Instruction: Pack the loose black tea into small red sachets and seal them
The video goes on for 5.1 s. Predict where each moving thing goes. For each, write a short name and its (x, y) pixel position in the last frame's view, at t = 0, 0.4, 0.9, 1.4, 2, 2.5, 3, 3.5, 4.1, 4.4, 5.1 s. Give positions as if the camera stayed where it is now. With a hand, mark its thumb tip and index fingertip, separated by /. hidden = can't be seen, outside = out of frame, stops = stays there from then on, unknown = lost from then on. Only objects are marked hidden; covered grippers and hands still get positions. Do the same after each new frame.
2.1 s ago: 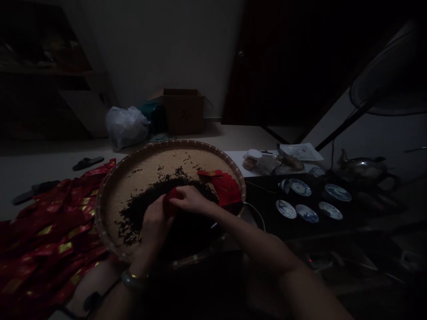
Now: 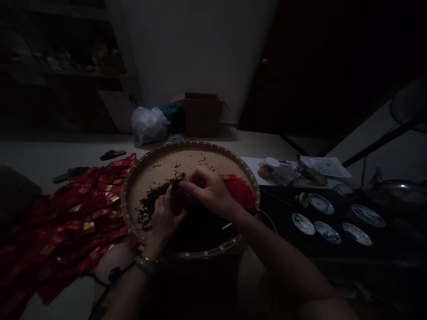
small red sachet: (178, 201) (180, 201) (184, 202) (186, 205) (180, 204) (181, 198) (185, 198) (185, 199) (181, 200) (180, 200) (170, 212)
left hand: (180, 207)/(169, 190) (182, 207)/(170, 187) (182, 211)/(181, 197) (183, 211)/(183, 200) (180, 207)/(177, 198) (181, 203)/(177, 193) (186, 203)/(180, 192) (186, 203)/(181, 193) (186, 204)/(180, 195) (186, 204)/(177, 192) (167, 224)/(163, 205)

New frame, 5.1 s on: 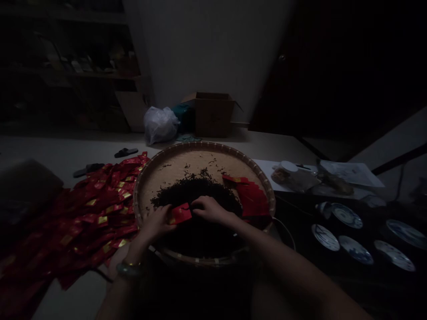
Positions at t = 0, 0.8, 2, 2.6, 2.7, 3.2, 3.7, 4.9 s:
small red sachet: (180, 213) (197, 199) (194, 203) (199, 200) (199, 200) (202, 200) (190, 204) hidden
left hand: (176, 225)/(173, 205) (193, 209)/(190, 194) (195, 189)/(205, 202) (197, 189)/(207, 200) (198, 191)/(208, 201) (201, 198)/(207, 204) (196, 208)/(201, 199) unknown
right hand: (193, 211)/(189, 207) (205, 191)/(207, 196) (199, 197)/(200, 196) (202, 189)/(206, 194) (202, 190)/(206, 195) (202, 204)/(201, 204) (209, 207)/(208, 199) (213, 204)/(205, 197)

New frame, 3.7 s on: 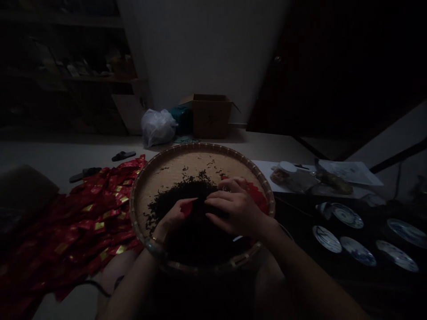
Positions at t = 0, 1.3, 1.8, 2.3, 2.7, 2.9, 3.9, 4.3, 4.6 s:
small red sachet: (188, 209) hidden (187, 199) (190, 197) (191, 199) (195, 199) stops
right hand: (207, 212)/(205, 204) (212, 207)/(203, 200) (207, 191)/(196, 176) (204, 188)/(199, 181) (197, 201)/(195, 191) (196, 206)/(196, 192) (206, 194)/(202, 190) (207, 196)/(205, 194) (205, 199)/(202, 201)

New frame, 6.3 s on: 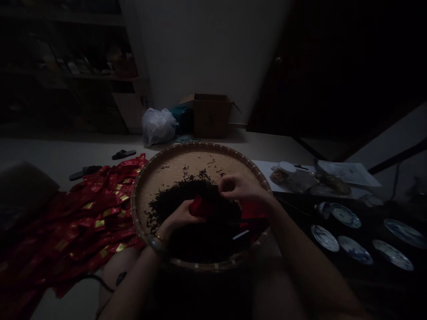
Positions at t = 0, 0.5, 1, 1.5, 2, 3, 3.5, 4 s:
small red sachet: (198, 207) (196, 206) (194, 204) (197, 206) (202, 215) (195, 199) (193, 201) (195, 204)
left hand: (206, 221)/(204, 211) (206, 216)/(204, 208) (192, 206)/(194, 200) (192, 200)/(192, 188) (200, 198)/(198, 200) (204, 213)/(203, 199) (203, 208)/(196, 204) (203, 211)/(200, 202)
right hand: (221, 195)/(220, 194) (205, 212)/(200, 205) (204, 206)/(199, 200) (199, 196)/(199, 189) (200, 198)/(203, 199) (202, 194)/(201, 186) (202, 198)/(200, 199) (201, 206)/(202, 207)

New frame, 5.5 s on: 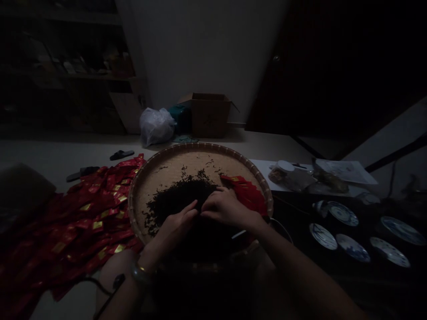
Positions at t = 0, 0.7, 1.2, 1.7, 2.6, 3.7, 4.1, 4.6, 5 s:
left hand: (190, 221)/(198, 212) (191, 219)/(197, 212) (188, 223)/(196, 217) (189, 219)/(194, 211) (187, 210)/(194, 206) (189, 209)/(188, 196) (189, 203)/(189, 193) (192, 204)/(198, 201) (191, 203)/(196, 200)
right hand: (202, 216)/(203, 218) (213, 191)/(213, 191) (211, 203)/(209, 204) (203, 210)/(201, 209) (205, 193)/(201, 189) (193, 215)/(193, 203) (201, 201)/(194, 198) (204, 200)/(195, 195) (199, 202)/(192, 198)

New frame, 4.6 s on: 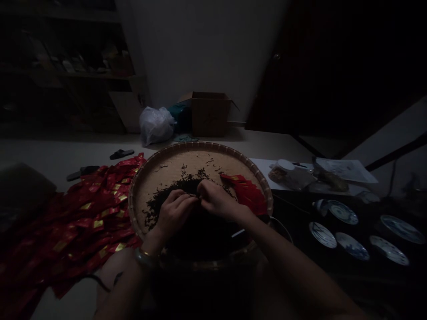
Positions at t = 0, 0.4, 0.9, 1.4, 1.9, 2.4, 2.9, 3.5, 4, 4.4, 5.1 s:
small red sachet: (197, 206) (195, 206) (192, 204) (193, 207) (193, 207) (195, 208) (195, 207) (198, 208) (192, 210) (193, 209) (189, 209)
left hand: (192, 203)/(198, 200) (191, 202)/(196, 199) (190, 203)/(195, 199) (193, 208)/(192, 211) (191, 207)/(190, 208) (191, 203)/(191, 202) (189, 209)/(192, 206) (191, 210)/(196, 209) (189, 208)/(193, 207) (187, 209)/(189, 209) (185, 208)/(184, 209)
right hand: (204, 199)/(195, 193) (199, 201)/(192, 197) (198, 199)/(190, 195) (198, 208)/(194, 199) (196, 203)/(200, 202) (200, 206)/(196, 204) (203, 202)/(198, 203) (207, 199)/(204, 204) (193, 206)/(194, 205) (200, 203)/(196, 206) (193, 207)/(194, 207)

